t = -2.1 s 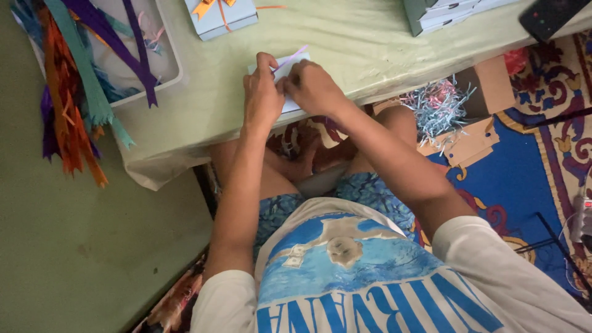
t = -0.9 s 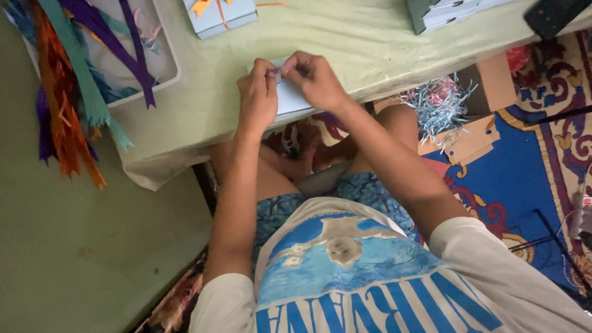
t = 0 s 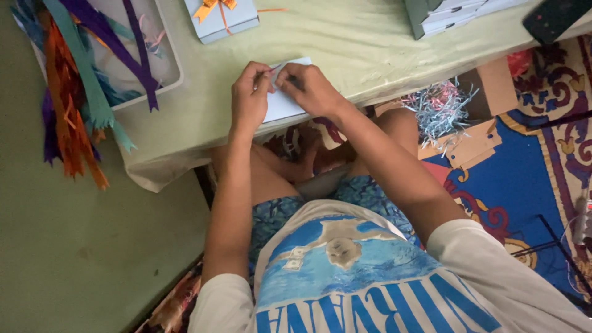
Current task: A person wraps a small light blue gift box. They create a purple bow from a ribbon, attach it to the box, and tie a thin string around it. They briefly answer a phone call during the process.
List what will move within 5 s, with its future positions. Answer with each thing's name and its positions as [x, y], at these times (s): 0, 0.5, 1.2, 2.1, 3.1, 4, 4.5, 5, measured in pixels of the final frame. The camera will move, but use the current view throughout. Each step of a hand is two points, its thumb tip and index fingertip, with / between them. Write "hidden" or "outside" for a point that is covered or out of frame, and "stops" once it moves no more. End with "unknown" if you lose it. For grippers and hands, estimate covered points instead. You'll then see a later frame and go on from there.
left hand: [267, 73]/[271, 74] [274, 78]/[267, 71] [279, 86]/[270, 74] [274, 82]/[264, 73] [263, 82]/[262, 70] [266, 85]/[271, 71] [265, 81]/[255, 77] [264, 80]/[259, 74]

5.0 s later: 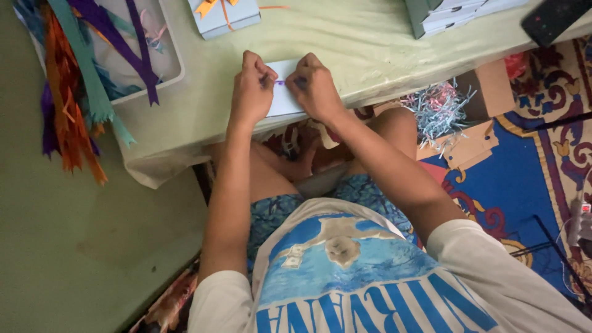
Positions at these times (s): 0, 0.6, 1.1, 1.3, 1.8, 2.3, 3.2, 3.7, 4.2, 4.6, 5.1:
purple ribbon bow: [279, 82] [278, 85] [280, 84] [278, 82] [282, 81] [295, 82] [292, 88] [292, 90] [280, 77] [286, 96] [280, 96]
left hand: [266, 77]/[261, 71] [270, 81]/[265, 73] [274, 80]/[269, 75] [274, 83]/[271, 68] [273, 82]/[272, 71] [271, 81]/[278, 81] [259, 91]/[242, 76] [275, 105]/[258, 99] [253, 115]/[249, 96] [264, 112]/[234, 90] [256, 114]/[236, 89]
right hand: [288, 81]/[287, 82] [283, 84]/[280, 85] [286, 84]/[287, 85] [288, 83]/[286, 83] [289, 83]/[286, 82] [314, 84]/[315, 87] [343, 91]/[354, 78] [313, 100]/[322, 89] [337, 92]/[324, 80] [319, 95]/[326, 71] [318, 78]/[314, 55]

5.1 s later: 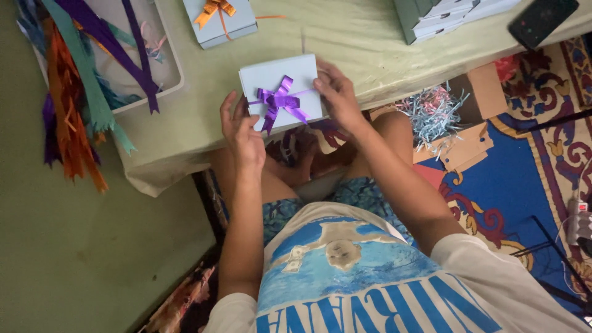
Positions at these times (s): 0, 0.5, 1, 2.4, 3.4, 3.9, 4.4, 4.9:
light blue gift box (purple ribbon): [282, 92] [274, 79] [242, 66] stops
purple ribbon bow: [278, 100] [272, 86] [241, 71] [237, 58] stops
left hand: [256, 118]/[235, 94] [252, 101]/[228, 81] [233, 94]/[214, 84] [242, 105]/[220, 89] [263, 97]/[218, 72] [268, 94]/[214, 69] stops
right hand: [315, 82]/[311, 60] [294, 78]/[295, 67] [254, 68]/[269, 52] [279, 98]/[279, 79] [325, 85]/[329, 69] [484, 51]/[539, 46] [484, 45]/[553, 27] [482, 44]/[557, 22]

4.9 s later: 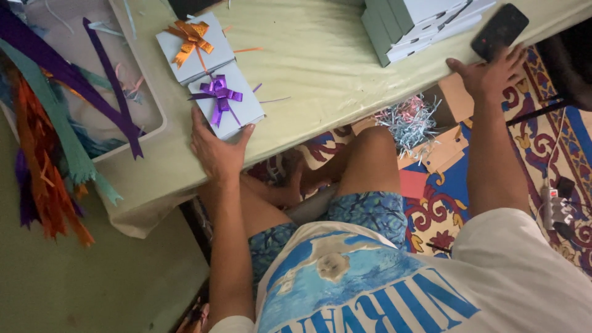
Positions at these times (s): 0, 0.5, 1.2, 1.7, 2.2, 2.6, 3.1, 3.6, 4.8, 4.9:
light blue gift box (purple ribbon): [226, 100] [226, 100] [226, 100] [226, 100] [226, 100] [233, 99] [229, 95] [225, 86] [236, 98] [231, 101]
purple ribbon bow: [219, 94] [219, 94] [219, 94] [219, 94] [219, 94] [226, 93] [223, 90] [217, 79] [230, 97] [226, 101]
left hand: [252, 125]/[193, 109] [251, 125]/[190, 111] [252, 126]/[190, 111] [252, 125]/[189, 112] [251, 125]/[187, 112] [254, 133]/[196, 109] [245, 129]/[202, 109] [236, 119]/[200, 102] [226, 114]/[207, 113] [226, 119]/[201, 116]
right hand: [449, 61]/[512, 37] [450, 61]/[516, 44] [448, 60]/[506, 39] [449, 59]/[512, 43] [447, 60]/[508, 40] [343, 110]/[373, 83] [248, 136]/[259, 73] [258, 125]/[256, 82] [250, 124]/[261, 81] [245, 129]/[254, 83]

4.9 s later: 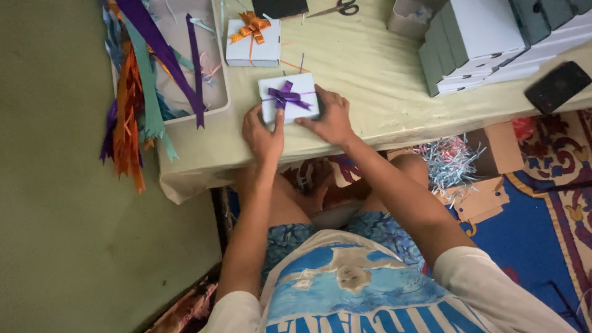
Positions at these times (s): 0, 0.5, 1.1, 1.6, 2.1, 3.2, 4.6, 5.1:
light blue gift box (purple ribbon): [289, 98] [266, 78] stops
purple ribbon bow: [285, 96] [261, 77] stops
black smartphone: [558, 88] [558, 88] [558, 88] [558, 88] [558, 88] [552, 91] [463, 177] [515, 156]
left hand: [281, 111]/[261, 104] [262, 102]/[231, 91] [265, 109]/[233, 87] [261, 109]/[236, 86] [261, 110]/[233, 89] [260, 113]/[229, 91] [266, 114]/[231, 91] [265, 112]/[231, 91]
right hand: [296, 122]/[313, 85] [277, 100]/[293, 71] [370, 98]/[378, 82] [454, 53]/[497, 27] [506, 107]/[520, 102] [528, 82]/[584, 101] [455, 163]/[479, 174] [510, 146]/[540, 148]

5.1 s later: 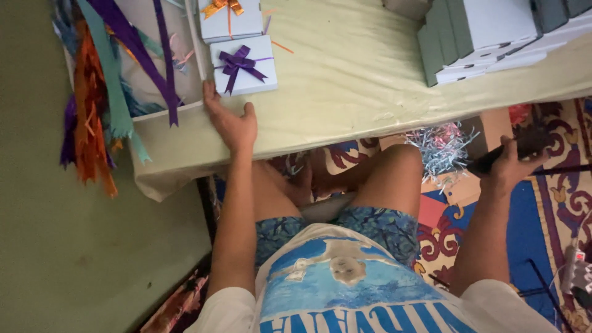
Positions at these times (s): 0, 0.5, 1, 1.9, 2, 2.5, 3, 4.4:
black smartphone: [511, 152] [535, 111] [543, 85] stops
plain light blue box: [495, 24] [495, 24] [495, 24] [495, 24] [495, 24] [495, 24] [493, 24] [368, 151]
left hand: [245, 105]/[204, 83] [246, 107]/[205, 84] [245, 105]/[207, 82] [249, 99]/[208, 79] [257, 96]/[205, 76] [248, 91]/[209, 79] [244, 110]/[211, 86] [360, 182]/[324, 147]
right hand: [507, 140]/[537, 142] [577, 87]/[555, 78] outside/[557, 72] [412, 127]/[409, 133] [419, 104]/[422, 109] [445, 50]/[487, 19] [460, 47]/[497, 22] [367, 190]/[419, 144]

